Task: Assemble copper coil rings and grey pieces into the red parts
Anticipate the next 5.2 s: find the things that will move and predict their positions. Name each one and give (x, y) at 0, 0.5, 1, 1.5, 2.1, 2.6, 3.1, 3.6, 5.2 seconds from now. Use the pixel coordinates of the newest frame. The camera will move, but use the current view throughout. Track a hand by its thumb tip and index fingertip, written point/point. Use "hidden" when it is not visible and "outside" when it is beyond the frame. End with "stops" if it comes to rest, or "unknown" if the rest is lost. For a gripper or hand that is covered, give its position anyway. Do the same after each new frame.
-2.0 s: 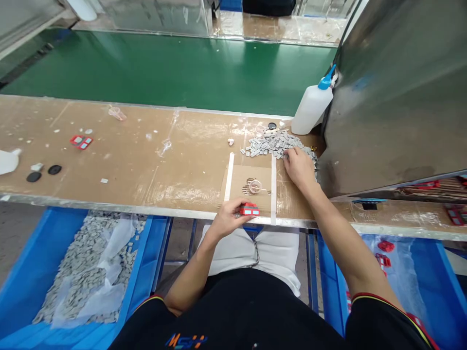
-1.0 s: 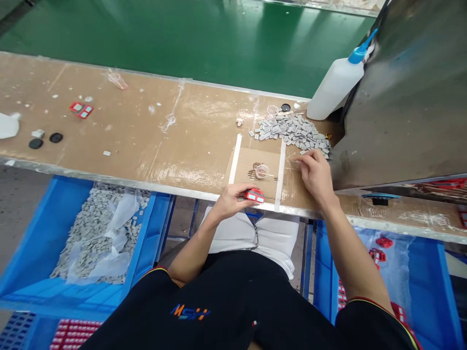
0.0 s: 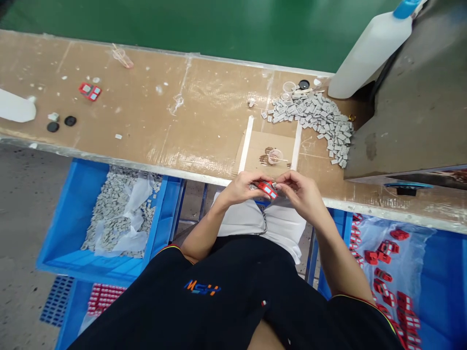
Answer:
red toy car shell: (267, 189) (265, 188) (264, 188) (283, 194) (305, 229) (297, 230) (297, 202) (297, 199) outside
small grey plastic piece: (274, 185) (270, 184) (269, 188) (287, 196) (309, 235) (299, 235) (296, 202) (303, 199) hidden
left hand: (270, 195)/(272, 184) (268, 194)/(269, 187) (268, 192)/(270, 187) (280, 202)/(287, 198) (299, 234)/(303, 236) (289, 233)/(292, 236) (299, 216)/(300, 195) (300, 210)/(306, 195) (302, 204)/(298, 200)
right hand: (275, 185)/(274, 186) (274, 186)/(274, 193) (273, 189)/(270, 192) (283, 204)/(288, 189) (301, 236)/(303, 226) (291, 236)/(291, 224) (302, 213)/(303, 197) (306, 206)/(305, 206) unknown

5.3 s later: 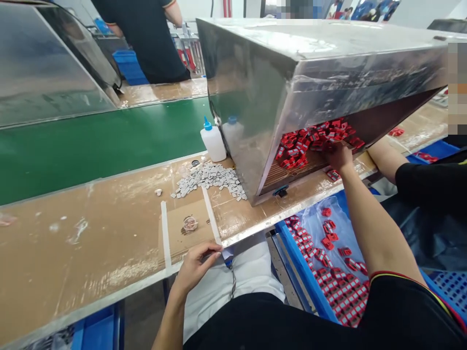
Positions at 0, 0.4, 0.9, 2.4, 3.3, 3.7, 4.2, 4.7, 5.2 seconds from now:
red toy car shell: (331, 148) (331, 175) (206, 262) (190, 246) (190, 245) (186, 247) (186, 247) (187, 249) (189, 255)
thin glue applicator stick: (195, 224) (195, 224) (195, 224) (195, 237) (193, 236) (191, 221) stops
small grey plastic piece: hidden hidden hidden hidden hidden hidden hidden (216, 188) (190, 248)
left hand: (220, 250)/(222, 249) (217, 253)/(220, 251) (213, 276)/(213, 253) (194, 248)/(195, 239) (193, 249)/(194, 238) (190, 253)/(192, 237) (190, 253)/(191, 239) (189, 256)/(190, 236) (192, 259)/(192, 245)
right hand: (322, 150)/(326, 151) (326, 178)/(326, 173) (210, 248)/(209, 260) (192, 235)/(194, 236) (189, 235)/(192, 237) (184, 220)/(185, 220) (215, 188)/(220, 189) (215, 191)/(218, 196) (188, 247)/(188, 249)

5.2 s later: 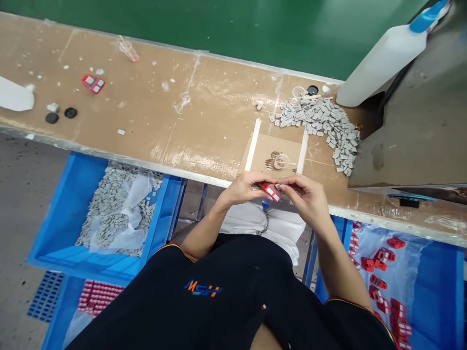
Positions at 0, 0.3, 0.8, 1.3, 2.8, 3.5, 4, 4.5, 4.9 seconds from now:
red toy car shell: (270, 191) (269, 191) (266, 190) (285, 195) (284, 215) (287, 205) (360, 229) hidden hidden
small grey plastic piece: (278, 186) (276, 188) (273, 191) (284, 197) (283, 215) (288, 206) hidden hidden hidden
left hand: (272, 196)/(277, 184) (272, 196)/(277, 186) (269, 192)/(273, 187) (282, 204)/(284, 196) (289, 228)/(294, 213) (293, 220)/(295, 204) (295, 210)/(299, 198) (283, 193)/(274, 190) (283, 198)/(278, 196)
right hand: (278, 185)/(275, 186) (279, 187)/(275, 190) (274, 191)/(270, 194) (283, 203)/(284, 187) (287, 215)/(288, 222) (292, 212)/(290, 213) (374, 235)/(365, 240) unknown

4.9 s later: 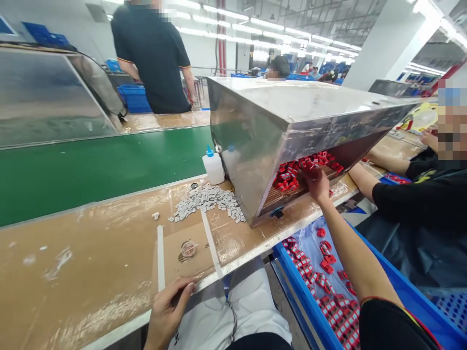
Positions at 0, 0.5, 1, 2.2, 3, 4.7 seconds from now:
red toy car shell: (306, 171) (198, 291) (185, 281) (187, 281) (185, 281) hidden
thin glue applicator stick: (193, 246) (193, 246) (194, 247) (191, 269) (193, 249) (194, 246)
left hand: (193, 289)/(196, 287) (207, 304)/(208, 275) (193, 285)/(193, 271) stops
right hand: (306, 171)/(310, 172) (201, 296)/(208, 280) (189, 249)/(190, 248) (188, 267)/(191, 269) (193, 248)/(195, 249) (213, 233)/(209, 237)

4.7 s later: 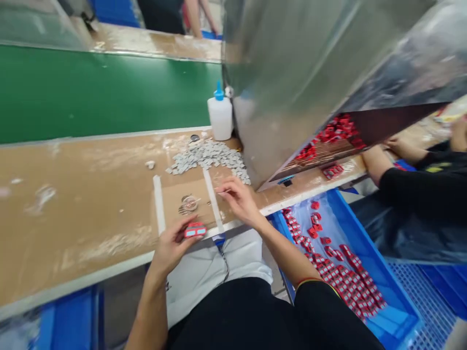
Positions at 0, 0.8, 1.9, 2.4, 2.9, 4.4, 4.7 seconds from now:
red toy car shell: hidden (196, 235) (204, 233) (212, 238) (203, 229) (327, 173) hidden
small grey plastic piece: (217, 191) (197, 229) (207, 232) (214, 238) (202, 229) hidden hidden
right hand: (219, 191)/(213, 195) (199, 228)/(198, 232) (206, 240)/(205, 226) (210, 246)/(206, 234) (211, 230)/(208, 230) (330, 169)/(328, 166) (321, 138)/(321, 127)

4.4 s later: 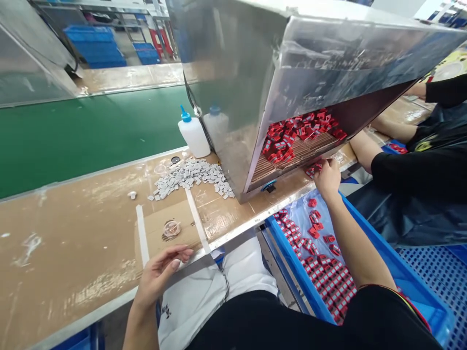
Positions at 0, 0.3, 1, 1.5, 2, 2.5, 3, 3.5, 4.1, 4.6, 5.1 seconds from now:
red toy car shell: hidden (299, 128) (228, 236) (169, 258) (173, 257) (175, 256) (174, 257) (173, 256) (170, 259) (170, 257) (172, 261)
thin glue applicator stick: (177, 226) (177, 226) (177, 226) (179, 225) (176, 224) (179, 248) (177, 248) (185, 227) (180, 228) stops
small grey plastic piece: hidden hidden hidden hidden hidden hidden hidden hidden hidden (203, 200) (183, 236)
left hand: (181, 258)/(185, 248) (181, 255)/(185, 246) (214, 265)/(213, 238) (174, 266)/(176, 250) (178, 260)/(177, 249) (181, 258)/(178, 249) (180, 258)/(177, 249) (178, 259)/(177, 249) (176, 261)/(176, 250) (176, 262)/(176, 250) (175, 266)/(173, 245)
right hand: (314, 166)/(311, 163) (298, 138)/(297, 127) (232, 240)/(233, 230) (172, 229)/(174, 220) (174, 225)/(175, 225) (177, 247)/(173, 249) (174, 250)/(169, 253) (178, 229)/(178, 230) (195, 185)/(192, 188) (202, 201)/(204, 203) (176, 240)/(186, 236)

